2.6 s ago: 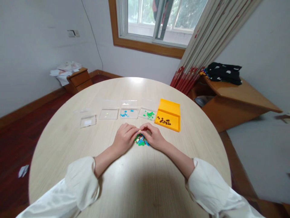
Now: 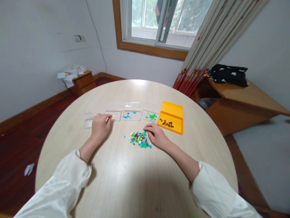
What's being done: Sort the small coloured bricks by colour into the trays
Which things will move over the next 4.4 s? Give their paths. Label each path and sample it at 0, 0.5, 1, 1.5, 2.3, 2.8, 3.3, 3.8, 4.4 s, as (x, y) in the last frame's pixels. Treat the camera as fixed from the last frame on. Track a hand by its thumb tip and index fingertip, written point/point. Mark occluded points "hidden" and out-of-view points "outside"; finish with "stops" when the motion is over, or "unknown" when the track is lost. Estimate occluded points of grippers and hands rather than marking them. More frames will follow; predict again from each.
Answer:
small blue brick: hidden hidden hidden (139, 134) (136, 131) (133, 128) (124, 118) (124, 118) hidden
left hand: (111, 117)/(112, 118) (110, 117)/(109, 120) (125, 123)/(124, 126) (140, 136)/(138, 137) (135, 131)/(135, 132) (132, 128)/(132, 130) (123, 118)/(123, 119) (123, 118)/(123, 120) (133, 126)/(133, 126)
right hand: (149, 131)/(142, 131) (146, 131)/(142, 132) (146, 130)/(144, 133) (141, 134)/(140, 137) (145, 130)/(144, 131) (145, 131)/(145, 126) (146, 129)/(142, 129) (144, 131)/(142, 131) (143, 131)/(142, 132)

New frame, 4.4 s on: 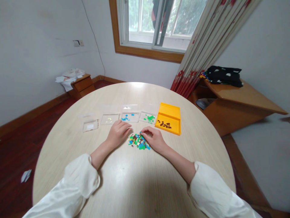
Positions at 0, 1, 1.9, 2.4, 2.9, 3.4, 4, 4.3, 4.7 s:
left hand: (131, 128)/(131, 128) (122, 121)/(123, 122) (122, 121)/(124, 120) (122, 120)/(124, 120) (124, 123)/(126, 123) (134, 138)/(138, 135) (132, 133)/(135, 134) (131, 130)/(134, 132) (130, 129)/(132, 129)
right hand: (141, 133)/(140, 134) (143, 134)/(139, 134) (140, 137)/(135, 135) (140, 136)/(136, 136) (147, 128)/(144, 128) (154, 120)/(155, 113) (145, 131)/(139, 129) (143, 132)/(138, 130) (149, 128)/(143, 120)

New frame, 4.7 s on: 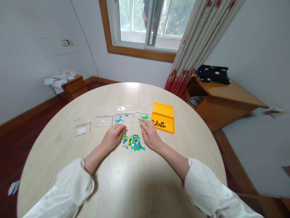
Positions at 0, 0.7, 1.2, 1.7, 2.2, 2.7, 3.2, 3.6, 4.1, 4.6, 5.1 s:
small brown brick: hidden (132, 133) (146, 125) (159, 126) (172, 126) stops
left hand: (124, 130)/(126, 130) (130, 134)/(128, 135) (127, 130)/(127, 133) (121, 133)/(125, 133) (122, 135)/(127, 136) (124, 132)/(125, 135) (124, 130)/(124, 131) (130, 135)/(129, 138) (124, 129)/(126, 131) (130, 140)/(137, 136) (126, 133)/(131, 131)
right hand: (143, 129)/(137, 121) (135, 136)/(130, 132) (147, 125)/(145, 127) (162, 118)/(159, 116) (155, 121)/(152, 120) (153, 123)/(149, 122) (149, 124)/(145, 124) (134, 137)/(131, 133) (147, 125)/(145, 127) (156, 119)/(156, 119) (155, 119)/(155, 120)

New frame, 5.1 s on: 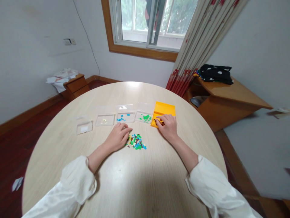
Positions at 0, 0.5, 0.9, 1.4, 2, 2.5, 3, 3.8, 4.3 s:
left hand: (128, 132)/(132, 130) (124, 128)/(128, 128) (126, 128)/(127, 129) (133, 134)/(135, 135) (128, 130)/(129, 133) (120, 136)/(127, 136) (124, 135)/(126, 137) (101, 117)/(105, 116) (103, 117)/(105, 115)
right hand: (157, 119)/(157, 119) (156, 119)/(155, 121) (153, 122)/(152, 123) (135, 136)/(133, 134) (154, 124)/(153, 125) (161, 120)/(159, 120) (159, 120)/(158, 120) (157, 121)/(155, 121) (156, 122)/(155, 122)

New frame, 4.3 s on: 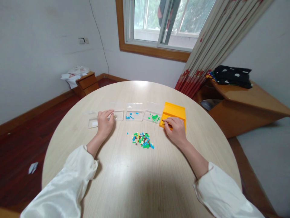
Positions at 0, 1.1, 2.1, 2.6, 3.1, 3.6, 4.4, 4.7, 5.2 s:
small green brick: hidden hidden (142, 130) (143, 129) (145, 126) (147, 126) (149, 128) (157, 117) hidden
small blue brick: hidden hidden hidden hidden hidden hidden (127, 130) (127, 130) (125, 117)
left hand: (113, 114)/(115, 112) (125, 120)/(127, 119) (129, 123)/(134, 123) (136, 136)/(137, 134) (134, 133)/(136, 135) (133, 131)/(134, 133) (129, 131)/(127, 128) (128, 132)/(127, 128) (124, 119)/(125, 118)
right hand: (165, 122)/(164, 122) (148, 130)/(144, 129) (144, 133)/(140, 133) (144, 133)/(141, 132) (146, 131)/(143, 131) (148, 130)/(146, 129) (151, 128)/(147, 129) (158, 119)/(154, 117) (141, 129)/(136, 127)

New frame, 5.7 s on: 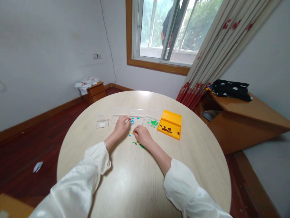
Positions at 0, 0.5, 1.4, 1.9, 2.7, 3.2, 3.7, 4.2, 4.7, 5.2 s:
thin yellow brick: (132, 131) (132, 130) (108, 123) (105, 124) (102, 125) stops
small cream brick: hidden hidden hidden hidden hidden (129, 131) (117, 119) stops
left hand: (130, 121)/(132, 121) (131, 130)/(132, 132) (106, 123)/(107, 123) (100, 125)/(101, 125) (131, 134)/(133, 132) (129, 132)/(131, 131) (116, 121)/(118, 121) (116, 120)/(117, 120) (117, 121)/(119, 120) (130, 131)/(130, 131)
right hand: (134, 132)/(133, 133) (133, 129)/(132, 130) (132, 135)/(128, 135) (132, 134)/(129, 135) (132, 131)/(131, 124) (130, 131)/(130, 122) (130, 133)/(127, 134) (131, 134)/(130, 136) (132, 132)/(131, 133) (131, 129)/(131, 130)

